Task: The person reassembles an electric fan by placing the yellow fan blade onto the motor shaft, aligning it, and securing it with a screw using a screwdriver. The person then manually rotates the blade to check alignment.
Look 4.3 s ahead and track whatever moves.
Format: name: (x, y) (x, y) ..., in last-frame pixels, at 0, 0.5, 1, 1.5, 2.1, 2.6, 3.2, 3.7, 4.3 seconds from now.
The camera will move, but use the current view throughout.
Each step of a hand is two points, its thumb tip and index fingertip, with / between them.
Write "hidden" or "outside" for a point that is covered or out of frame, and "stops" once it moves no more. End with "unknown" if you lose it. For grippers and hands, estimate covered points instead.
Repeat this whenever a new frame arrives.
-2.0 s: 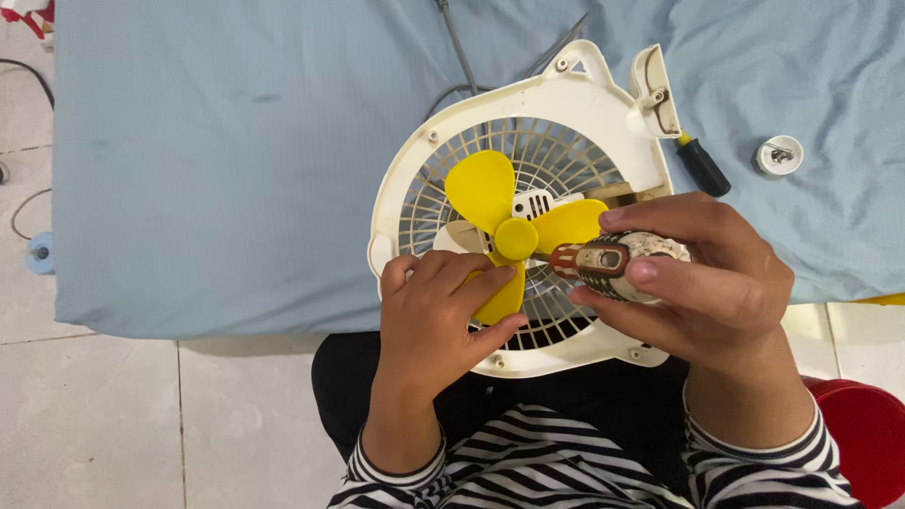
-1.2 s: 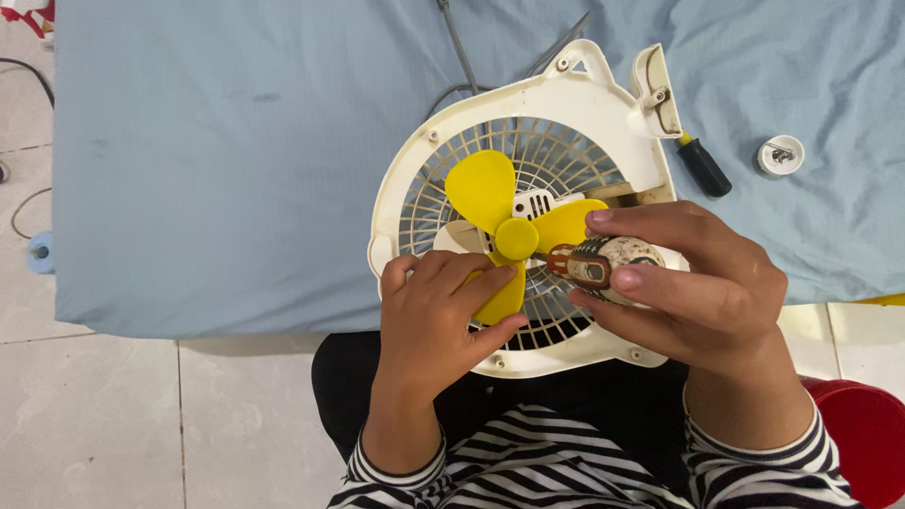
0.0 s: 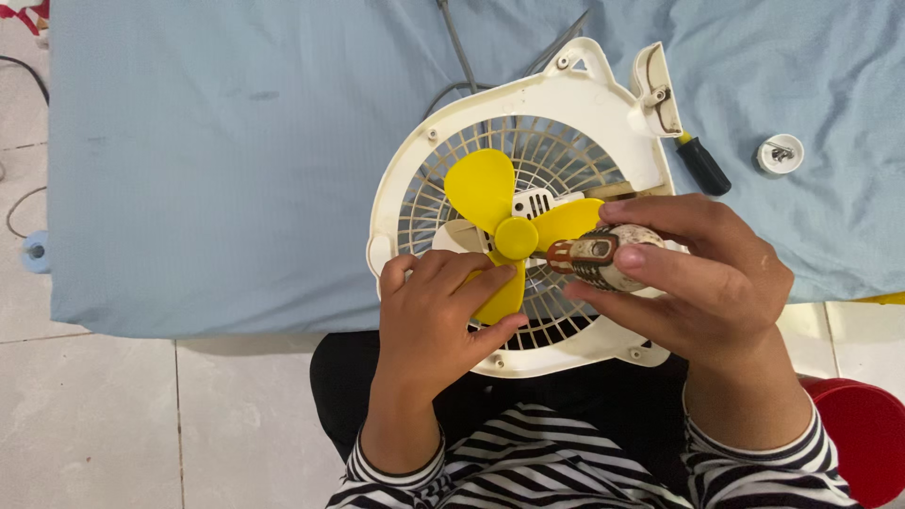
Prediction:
right hand: (558, 292)/(621, 242) (564, 290)/(629, 244) (562, 294)/(627, 253) (560, 295)/(623, 254) (563, 297)/(633, 252) (563, 296)/(628, 253) (566, 303)/(638, 255) (561, 294)/(624, 251) (558, 294)/(620, 250)

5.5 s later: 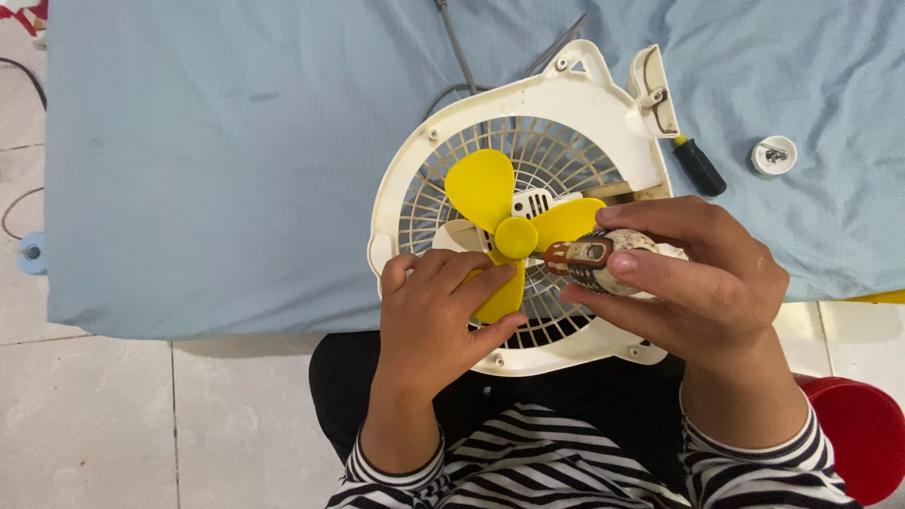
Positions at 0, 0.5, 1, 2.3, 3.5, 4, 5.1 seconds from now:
red and white handled screwdriver: (593, 260) (578, 260) (591, 261) (588, 262) (617, 293) (617, 306) (894, 173)
yellow fan blade with motor: (515, 238) (513, 236) (515, 232) (514, 230) (519, 231) (519, 241) (533, 216)
left hand: (524, 321)/(505, 271) (519, 315)/(505, 269) (524, 313)/(504, 266) (523, 314)/(504, 262) (552, 289)/(565, 244) (555, 279)/(562, 235) (531, 264)/(560, 176)
right hand: (556, 291)/(619, 249) (540, 286)/(578, 244) (552, 285)/(604, 246) (556, 287)/(593, 260) (563, 297)/(568, 265) (572, 302)/(579, 266) outside

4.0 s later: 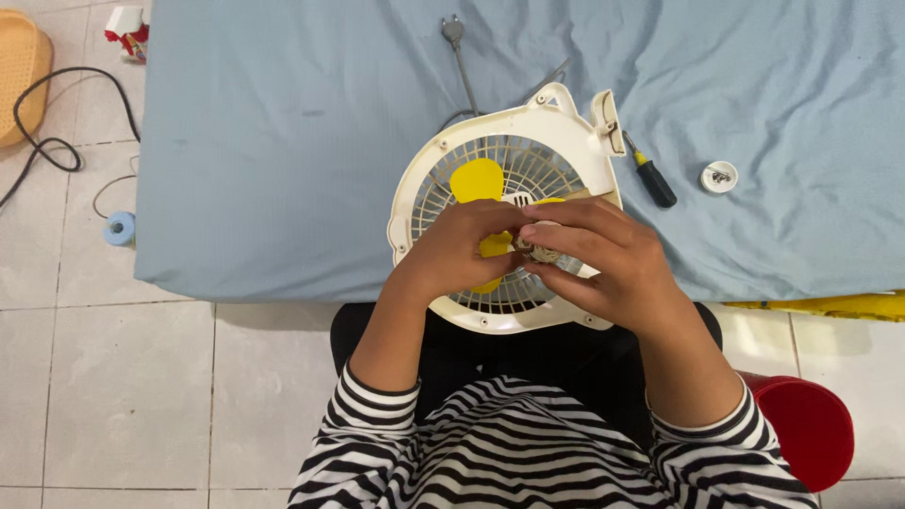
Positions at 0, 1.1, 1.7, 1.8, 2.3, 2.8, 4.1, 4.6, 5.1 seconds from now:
red and white handled screwdriver: (534, 243) (836, 204) (794, 189) (793, 186) (786, 188) (782, 188) (807, 201) stops
yellow fan blade with motor: (496, 230) (517, 221) (516, 224) (516, 221) (516, 222) (515, 223) (540, 214) (535, 213) (527, 207)
left hand: (523, 263)/(531, 228) (515, 264)/(540, 188) (513, 269)/(526, 206) (514, 263)/(527, 205) (513, 265)/(534, 195) (513, 267)/(534, 198) (536, 249)/(536, 189) (536, 255)/(543, 180) (533, 248)/(526, 185)
right hand: (527, 271)/(525, 232) (865, 238)/(875, 250) (782, 218)/(809, 213) (780, 221)/(804, 212) (776, 221)/(791, 216) (772, 220)/(786, 214) (578, 266)/(540, 245) (574, 264)/(539, 235) (574, 265)/(536, 236)

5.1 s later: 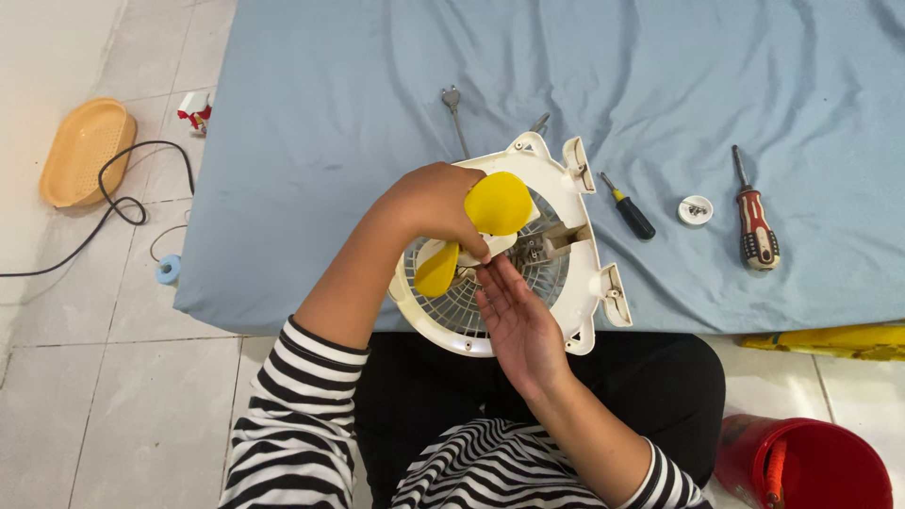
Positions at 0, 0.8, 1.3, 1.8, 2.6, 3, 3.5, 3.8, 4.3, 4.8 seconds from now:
yellow fan blade with motor: (474, 225) (481, 240) (488, 262) (490, 277) (519, 288) (545, 272) (557, 278) (571, 301) (581, 311) (537, 285)
white fan housing with grille: (496, 252) (522, 257) (527, 260) (539, 260) (552, 257) (550, 260) (552, 259) (559, 251) (565, 245) (561, 243)
left hand: (476, 260)/(476, 208) (494, 251)/(495, 221) (500, 249)/(510, 244) (478, 261)/(508, 258) (500, 281)/(531, 273) (510, 282)/(534, 268) (549, 334)/(527, 268) (560, 371)/(521, 290) (566, 384)/(534, 302) (511, 293)/(521, 249)
right hand: (522, 280)/(496, 259) (513, 286)/(518, 249) (523, 290)/(530, 262) (520, 295)/(523, 266) (533, 318)/(549, 277) (574, 292)/(595, 260) (606, 291)/(620, 263) (626, 311)/(627, 279) (629, 316)/(624, 274) (573, 327)/(595, 287)

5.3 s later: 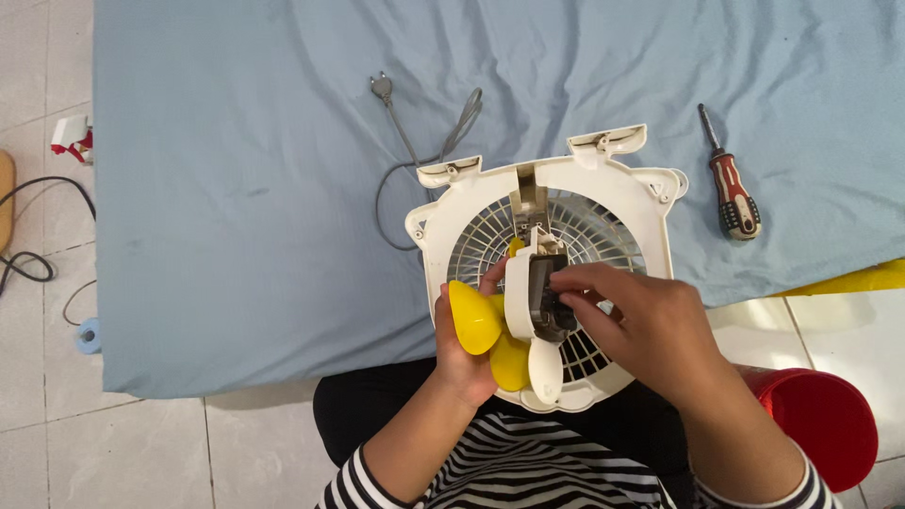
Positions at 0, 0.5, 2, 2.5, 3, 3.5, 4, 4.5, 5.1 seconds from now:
red and white handled screwdriver: (727, 180) (727, 180) (727, 180) (727, 180) (727, 180) (727, 180) (716, 184) (682, 354) (661, 337)
yellow fan blade with motor: (509, 305) (510, 306) (509, 296) (520, 277) (532, 279) (525, 276) (518, 277) stops
white fan housing with grille: (547, 279) (546, 283) (562, 326) (559, 321) (549, 322) (547, 317) (543, 326) stops
left hand: (440, 282)/(511, 261) (446, 279)/(521, 262) (384, 300)/(500, 295) (504, 318)/(487, 277) (522, 310)/(473, 266) (521, 311)/(472, 258) (509, 315)/(455, 265) (504, 309)/(452, 263) (502, 310)/(457, 266)
right hand: (569, 303)/(563, 277) (562, 283)/(559, 269) (570, 292)/(546, 271) (576, 302)/(562, 275) (570, 312)/(570, 278) (566, 313)/(563, 275) (700, 221)/(733, 185) (682, 366)/(686, 337) (660, 349)/(667, 320)

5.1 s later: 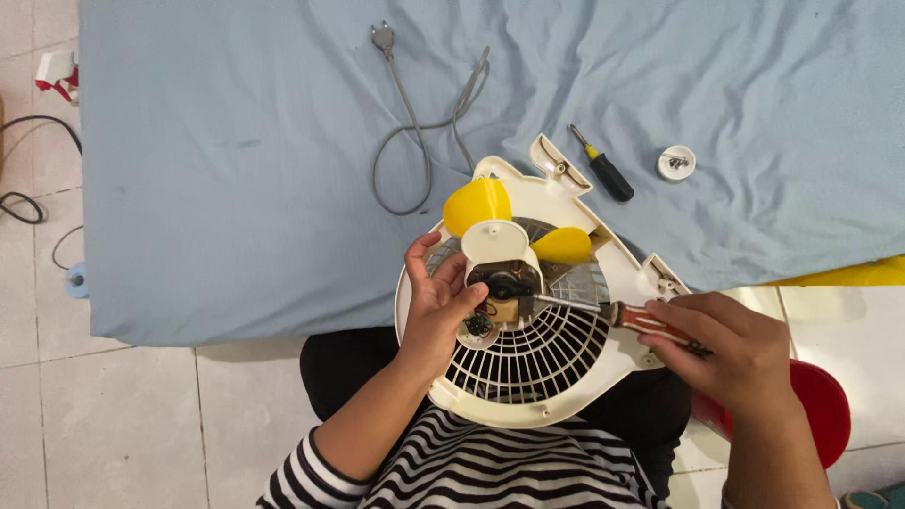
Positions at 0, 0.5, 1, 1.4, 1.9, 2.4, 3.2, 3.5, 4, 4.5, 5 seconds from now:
red and white handled screwdriver: (651, 324) (653, 344) (690, 336) (601, 330) (598, 311) (575, 337) (546, 363) (577, 351) (612, 342) (581, 331) (576, 325)
yellow fan blade with motor: (505, 254) (508, 256) (506, 255) (511, 266) (507, 261) (505, 276) (501, 292) (494, 300) (496, 297) (490, 298) (495, 304)
left hand: (484, 286)/(442, 235) (477, 281)/(439, 237) (465, 275)/(442, 234) (443, 262)/(456, 237) (485, 308)/(451, 233) (495, 312)/(463, 241) (474, 310)/(453, 228) (456, 312)/(456, 231) (451, 306)/(462, 236) (430, 292)/(477, 254) (444, 298)/(475, 245)
right hand: (649, 334)/(660, 305) (640, 347)/(652, 319) (678, 365)/(670, 311) (550, 347)/(573, 339) (549, 319)/(571, 303) (520, 346)/(553, 330) (529, 356)/(543, 340) (566, 366)/(578, 326) (624, 358)/(623, 334) (623, 384)/(591, 346) (615, 372)/(574, 351)

